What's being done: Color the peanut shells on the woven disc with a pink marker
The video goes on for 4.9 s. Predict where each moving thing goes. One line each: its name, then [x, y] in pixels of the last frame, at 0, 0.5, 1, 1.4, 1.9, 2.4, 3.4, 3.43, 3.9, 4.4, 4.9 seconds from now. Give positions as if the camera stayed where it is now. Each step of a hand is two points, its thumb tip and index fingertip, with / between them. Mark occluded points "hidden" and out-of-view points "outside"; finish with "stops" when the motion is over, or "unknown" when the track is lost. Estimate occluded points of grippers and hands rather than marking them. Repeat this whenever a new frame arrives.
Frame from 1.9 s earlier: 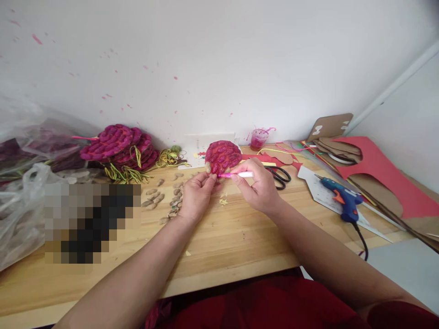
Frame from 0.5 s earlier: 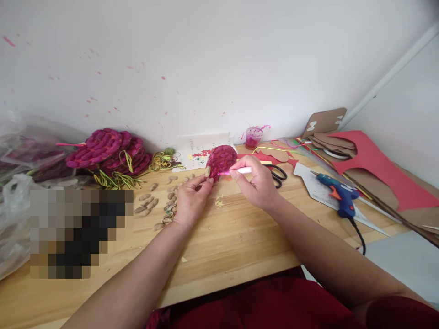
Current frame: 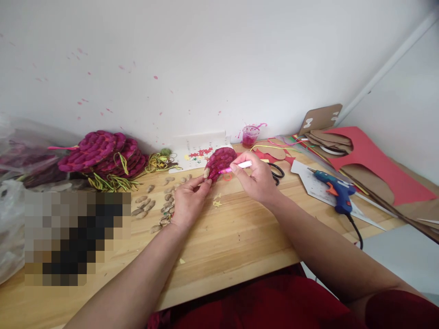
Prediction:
pink and white marker: [236, 167] [234, 170] [237, 167] [235, 170] [235, 168] [233, 172] [232, 173] [232, 173] [233, 172] [230, 175] [233, 171]
right hand: [232, 164]/[235, 168] [230, 167]/[232, 170] [233, 163]/[236, 166] [231, 166]/[234, 170] [229, 167]/[233, 171] [228, 170]/[231, 174] stops

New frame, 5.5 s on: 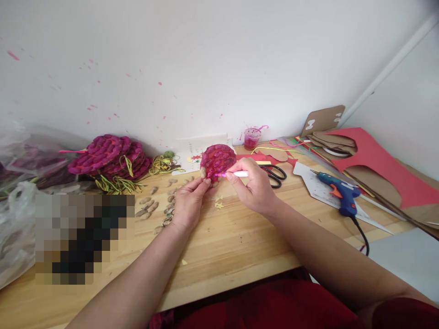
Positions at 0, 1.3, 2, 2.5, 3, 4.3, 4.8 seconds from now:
pink and white marker: [233, 175] [231, 178] [231, 179] [230, 179] [232, 178] [246, 163] [261, 121]
left hand: [215, 179]/[212, 178] [207, 177]/[206, 179] [207, 177]/[206, 179] [210, 177]/[207, 180] stops
right hand: [229, 172]/[232, 177] [228, 175]/[230, 179] [227, 176]/[230, 180] [226, 177]/[229, 182] [227, 176]/[230, 180] [243, 159]/[246, 162] [256, 122]/[259, 125]

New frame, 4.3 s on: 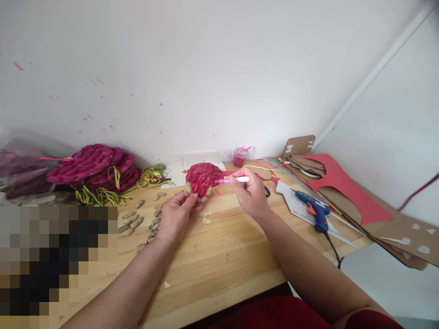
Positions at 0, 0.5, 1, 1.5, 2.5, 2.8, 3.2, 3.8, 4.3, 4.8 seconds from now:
pink and white marker: [234, 180] [249, 142] [246, 146] [258, 142] [218, 185] [214, 189] [215, 190] [214, 191] stops
left hand: [203, 192]/[199, 198] [203, 193]/[199, 198] [201, 192]/[200, 197] [202, 192]/[200, 198] [204, 196]/[206, 200] [203, 197]/[208, 199] [202, 199]/[206, 201] [201, 198]/[206, 199] [199, 198]/[206, 192] [199, 198]/[206, 193]
right hand: [231, 176]/[235, 179] [244, 143]/[246, 146] [240, 148]/[245, 150] [252, 140]/[255, 143] [215, 185]/[216, 183] [210, 189]/[210, 187] [211, 189]/[211, 189] [210, 193]/[208, 192] [210, 194]/[207, 193] [208, 196]/[205, 195]

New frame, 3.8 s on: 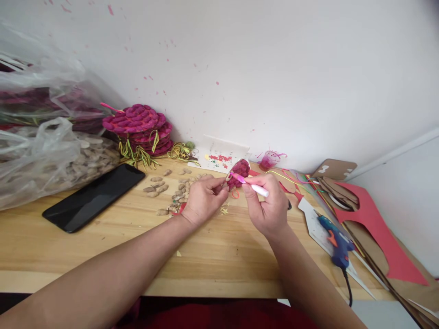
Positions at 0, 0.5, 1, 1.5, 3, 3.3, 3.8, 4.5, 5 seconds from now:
pink and white marker: [251, 186] [250, 188] [250, 187] [243, 193] [244, 188] stops
right hand: [245, 186]/[245, 184] [245, 187]/[245, 185] [243, 188]/[243, 187] [236, 192]/[237, 193] [238, 188]/[237, 188] [237, 189]/[236, 188] [237, 188]/[235, 188] [242, 185]/[242, 186] [242, 188]/[240, 188]

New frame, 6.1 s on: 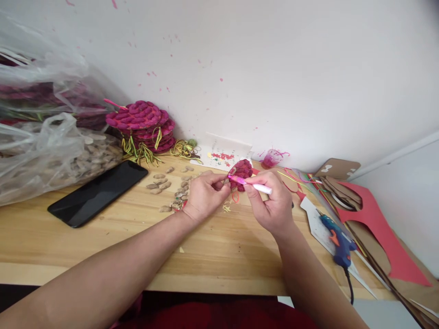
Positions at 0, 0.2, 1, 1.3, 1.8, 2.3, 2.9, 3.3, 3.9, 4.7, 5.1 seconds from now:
pink and white marker: [252, 185] [257, 185] [262, 187] [261, 186] [266, 180] [266, 180] [268, 177] [263, 179] [263, 179] [288, 147] [282, 151]
right hand: [248, 185]/[248, 185] [251, 185]/[250, 185] [254, 186]/[253, 186] [253, 185]/[253, 185] [259, 180]/[259, 179] [262, 178]/[261, 177] [262, 176]/[260, 177] [261, 177]/[260, 178] [262, 176]/[261, 179] [282, 147]/[284, 151] [274, 151]/[278, 155]

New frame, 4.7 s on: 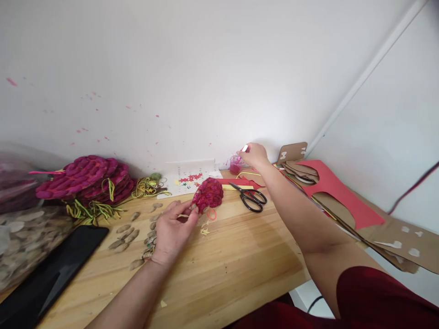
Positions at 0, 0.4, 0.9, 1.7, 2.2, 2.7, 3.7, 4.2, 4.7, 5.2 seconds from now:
pink and white marker: [244, 150] [241, 154] [246, 152] [227, 186] [227, 186] [227, 187] [226, 190] [227, 188] [227, 188] [226, 192]
right hand: [239, 152]/[242, 154] [234, 157]/[240, 159] [243, 152]/[244, 154] [220, 182]/[226, 187] [220, 184]/[224, 187] [220, 186]/[223, 188] [220, 190]/[221, 194] [222, 187]/[222, 187] [222, 187]/[223, 187] [221, 189]/[222, 191]

